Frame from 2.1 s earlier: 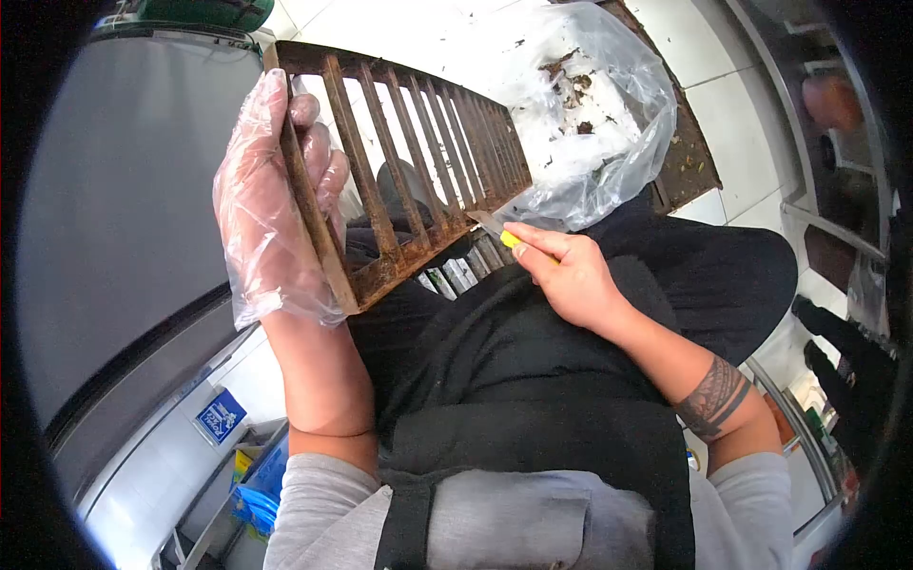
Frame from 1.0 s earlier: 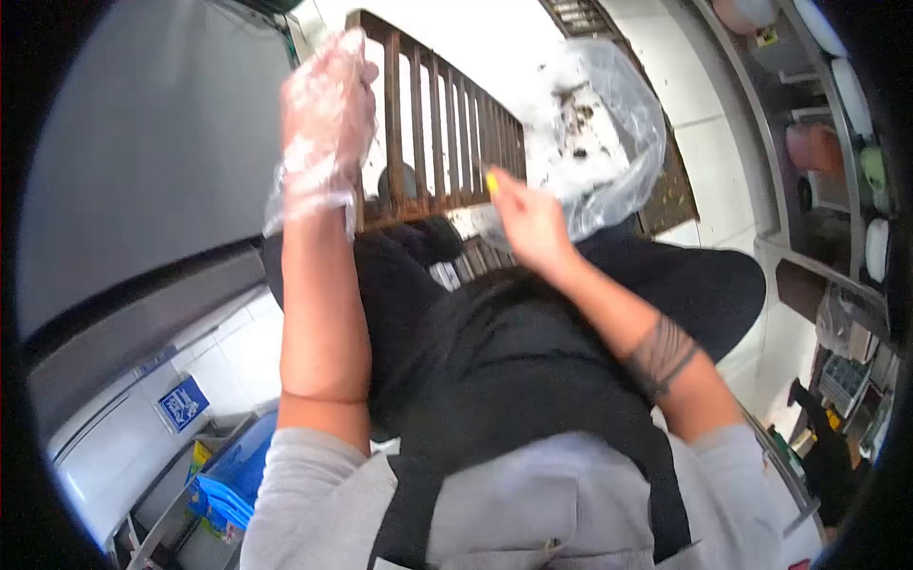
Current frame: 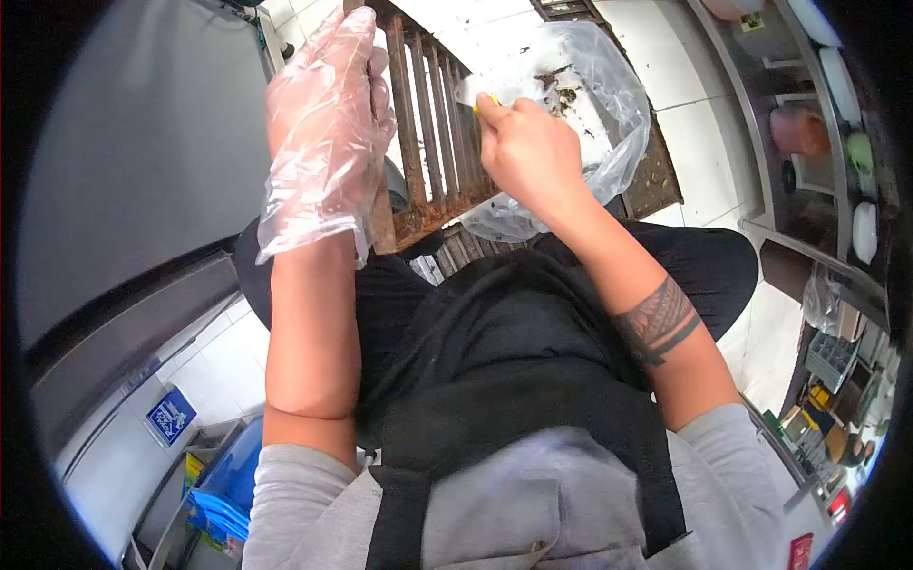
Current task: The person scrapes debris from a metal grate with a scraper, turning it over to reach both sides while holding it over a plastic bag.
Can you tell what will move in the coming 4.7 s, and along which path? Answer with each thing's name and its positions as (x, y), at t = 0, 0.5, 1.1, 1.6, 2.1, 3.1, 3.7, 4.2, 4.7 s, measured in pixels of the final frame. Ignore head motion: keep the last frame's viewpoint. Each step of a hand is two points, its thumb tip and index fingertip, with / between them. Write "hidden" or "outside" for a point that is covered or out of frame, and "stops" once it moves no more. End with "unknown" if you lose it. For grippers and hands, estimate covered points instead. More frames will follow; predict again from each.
rusty metal grate: (435, 121) (442, 123) (455, 129) (446, 115) (450, 113) (438, 133) (444, 125) (445, 120) (439, 128)
yellow-handled scraper: (484, 103) (485, 106) (498, 186) (473, 164) (475, 89) (492, 184) (486, 178) (471, 177) (463, 180)
left hand: (365, 17)/(373, 25) (364, 20)/(369, 25) (350, 23)/(349, 21) (329, 7)/(329, 17) (339, 9)/(342, 24) (343, 9)/(335, 31) (336, 3)/(335, 25) outside/(317, 28) (312, 4)/(308, 21)
right hand: (491, 129)/(486, 109) (501, 124)/(495, 105) (503, 187)/(501, 185) (479, 169)/(477, 160) (475, 103)/(475, 98) (514, 205)/(499, 175) (507, 187)/(491, 164) (481, 193)/(469, 166) (465, 194)/(458, 165)

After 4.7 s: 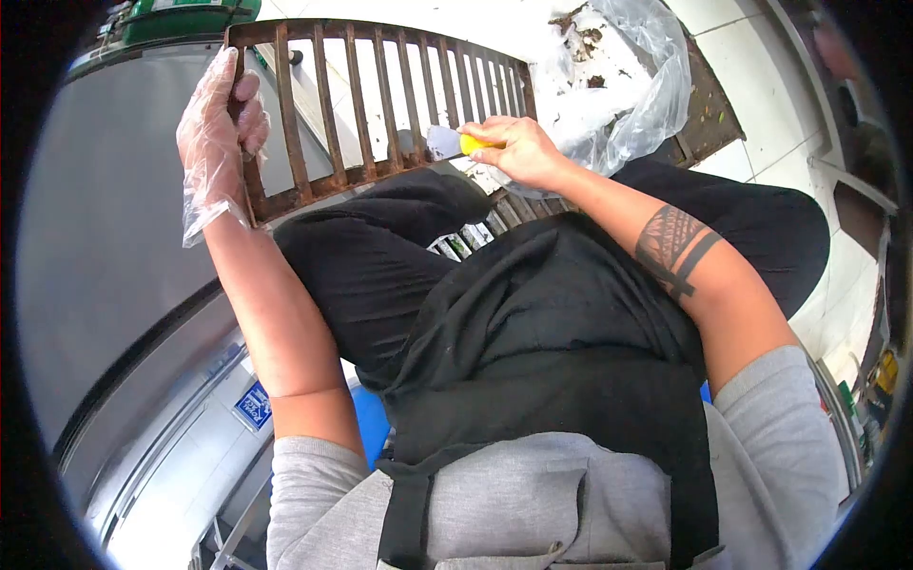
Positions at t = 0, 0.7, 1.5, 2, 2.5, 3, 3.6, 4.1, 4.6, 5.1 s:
rusty metal grate: (397, 103) (391, 103) (393, 92) (392, 95) (364, 119) (366, 113) (380, 100) (386, 103) (376, 103) (384, 100)
yellow-handled scraper: (468, 144) (482, 136) (463, 138) (467, 149) (451, 127) (449, 137) (461, 139) (479, 124) (456, 136) (469, 142)
left hand: (233, 53)/(244, 61) (235, 54)/(247, 67) (239, 50)/(252, 56) (239, 49)/(252, 52) (246, 46)/(254, 57) (260, 45)/(267, 53) (254, 41)/(264, 50) (253, 48)/(262, 57) (259, 44)/(269, 49) (264, 41)/(273, 50)
right hand: (472, 157)/(461, 130) (492, 150)/(477, 122) (480, 144)/(453, 126) (479, 161)/(465, 134) (472, 128)/(450, 112) (467, 135)/(450, 122) (475, 149)/(452, 127) (482, 143)/(468, 117) (480, 141)/(461, 121) (491, 144)/(466, 122)

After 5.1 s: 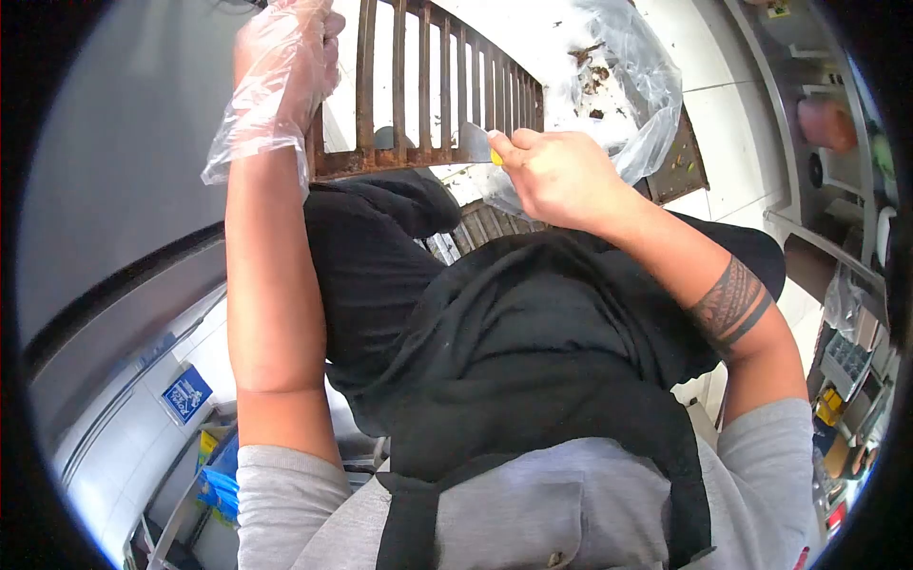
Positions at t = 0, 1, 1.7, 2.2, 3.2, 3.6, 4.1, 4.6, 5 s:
rusty metal grate: (439, 88) (445, 64) (452, 55) (455, 57) (464, 68) stops
yellow-handled scraper: (496, 154) (484, 113) (477, 117) (491, 117) (532, 141) (527, 153) (526, 153) (527, 153) (524, 169)
right hand: (520, 162)/(498, 133) (498, 114)/(493, 107) (492, 124)/(496, 114) (498, 131)/(499, 120) (548, 144)/(545, 137) (555, 160)/(543, 153) (549, 159)/(536, 148) (550, 161)/(541, 152) (542, 184)/(533, 166)

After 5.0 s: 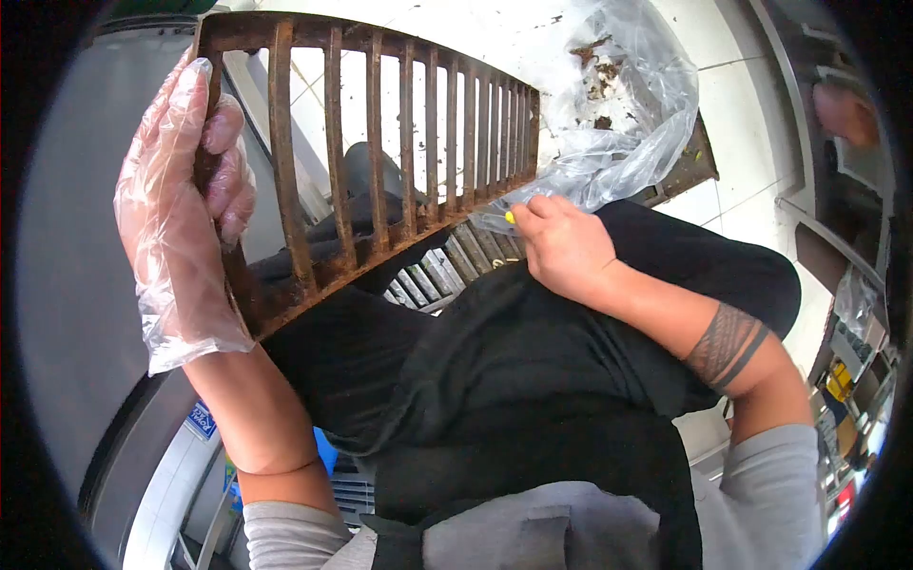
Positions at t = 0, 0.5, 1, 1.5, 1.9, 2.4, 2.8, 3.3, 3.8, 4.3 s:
yellow-handled scraper: (511, 217) (531, 202) (527, 201) (520, 217) (525, 198) (525, 199) (518, 223) (541, 156) (514, 152) (514, 165)
right hand: (532, 233)/(522, 212) (549, 213)/(538, 193) (547, 211)/(536, 196) (544, 220)/(533, 208) (546, 206)/(533, 191) (549, 204)/(533, 195) (524, 240)/(522, 218) (553, 165)/(544, 149) (546, 157)/(530, 155) (519, 169)/(540, 171)

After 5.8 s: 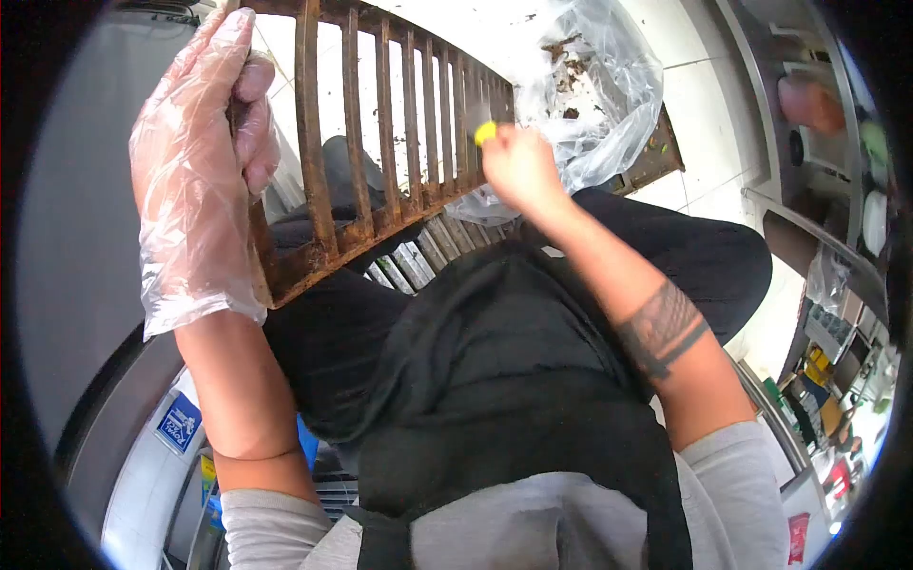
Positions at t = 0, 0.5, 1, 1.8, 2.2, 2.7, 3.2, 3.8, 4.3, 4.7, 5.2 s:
rusty metal grate: (411, 128) (410, 136) (402, 134) (381, 183) (394, 188) (403, 184) (409, 160) (424, 166) (418, 154) (425, 163) (428, 163)
yellow-handled scraper: (486, 134) (487, 94) (522, 143) (492, 185) (499, 186) (489, 129) (492, 133) (502, 195) (530, 175) (452, 122) (556, 156)
left hand: (247, 16)/(252, 17) (250, 30)/(253, 22) (255, 18)/(268, 18) (240, 40)/(262, 40) (245, 40)/(266, 32) (268, 51)/(281, 49) (272, 42)/(283, 35) (279, 46)/(288, 46) (281, 42)/(289, 49) (290, 41)/(291, 47) (195, 88)/(241, 32)
right hand: (486, 139)/(492, 150) (491, 109)/(495, 120) (529, 149)/(529, 165) (501, 192)/(501, 196) (502, 184)/(503, 191) (499, 148)/(500, 155) (498, 131)/(497, 138) (509, 202)/(506, 187) (539, 192)/(531, 182) (466, 142)/(462, 128) (555, 172)/(552, 156)

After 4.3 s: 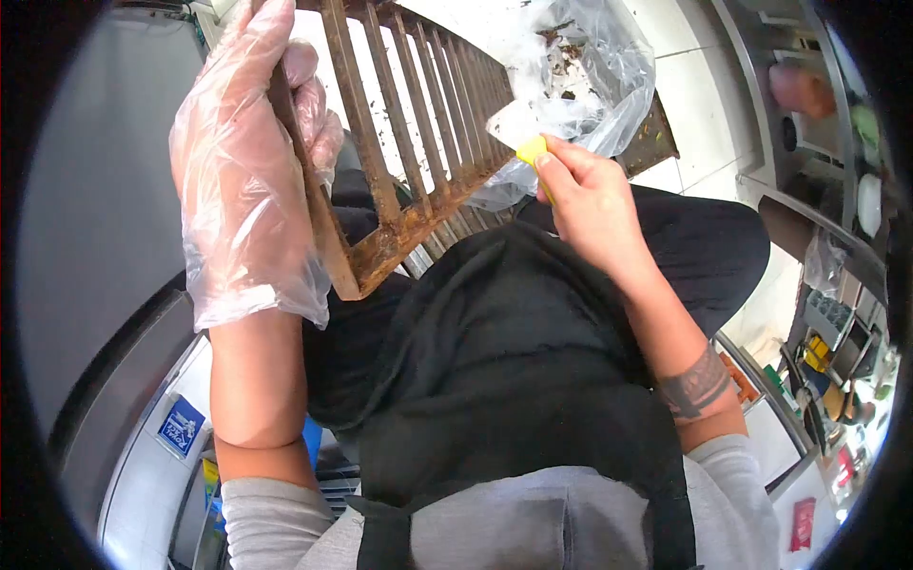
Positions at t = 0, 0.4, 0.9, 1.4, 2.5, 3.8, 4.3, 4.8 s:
rusty metal grate: (428, 108) (436, 116) (438, 117) (417, 90) (384, 104) (406, 104) (412, 113) (411, 102)
yellow-handled scraper: (531, 148) (454, 95) (555, 134) (478, 158) (468, 130) (488, 167) (473, 136) (477, 138)
left hand: outside/(305, 10) outside/(308, 7) (223, 24)/outside (201, 1)/(226, 1) (208, 29)/(221, 21) (227, 15)/outside (245, 19)/(257, 3) (241, 14)/outside
right hand: (541, 163)/(532, 155) (469, 112)/(464, 102) (555, 149)/(551, 135) (489, 176)/(482, 148) (474, 154)/(471, 128) (501, 183)/(495, 157) (481, 164)/(476, 137) (481, 157)/(479, 136)

